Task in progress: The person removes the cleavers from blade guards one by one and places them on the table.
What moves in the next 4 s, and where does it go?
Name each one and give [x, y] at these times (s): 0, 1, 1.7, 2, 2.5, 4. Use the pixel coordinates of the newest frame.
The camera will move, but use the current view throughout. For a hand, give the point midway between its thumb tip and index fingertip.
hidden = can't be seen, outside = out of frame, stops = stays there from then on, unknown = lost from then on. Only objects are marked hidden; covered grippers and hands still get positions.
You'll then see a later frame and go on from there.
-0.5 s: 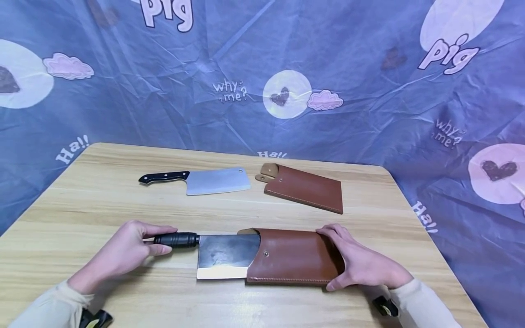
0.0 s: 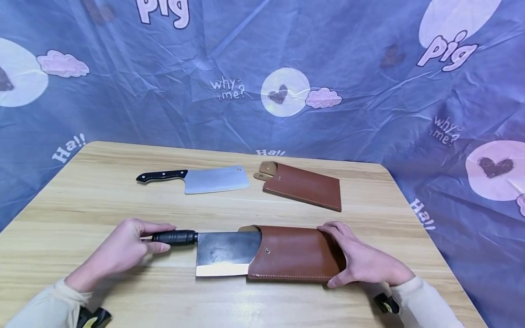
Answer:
dark-bladed cleaver with black handle: [217, 251] [209, 247] [205, 245] [202, 240] [193, 238] [188, 239]
brown leather blade guard: [294, 253] [301, 249] [306, 245] [311, 243] [321, 239] hidden
left hand: [174, 240] [165, 237] [160, 235] [156, 234] [145, 232] [142, 235]
right hand: [329, 259] [335, 255] [341, 253] [345, 251] [356, 249] unknown

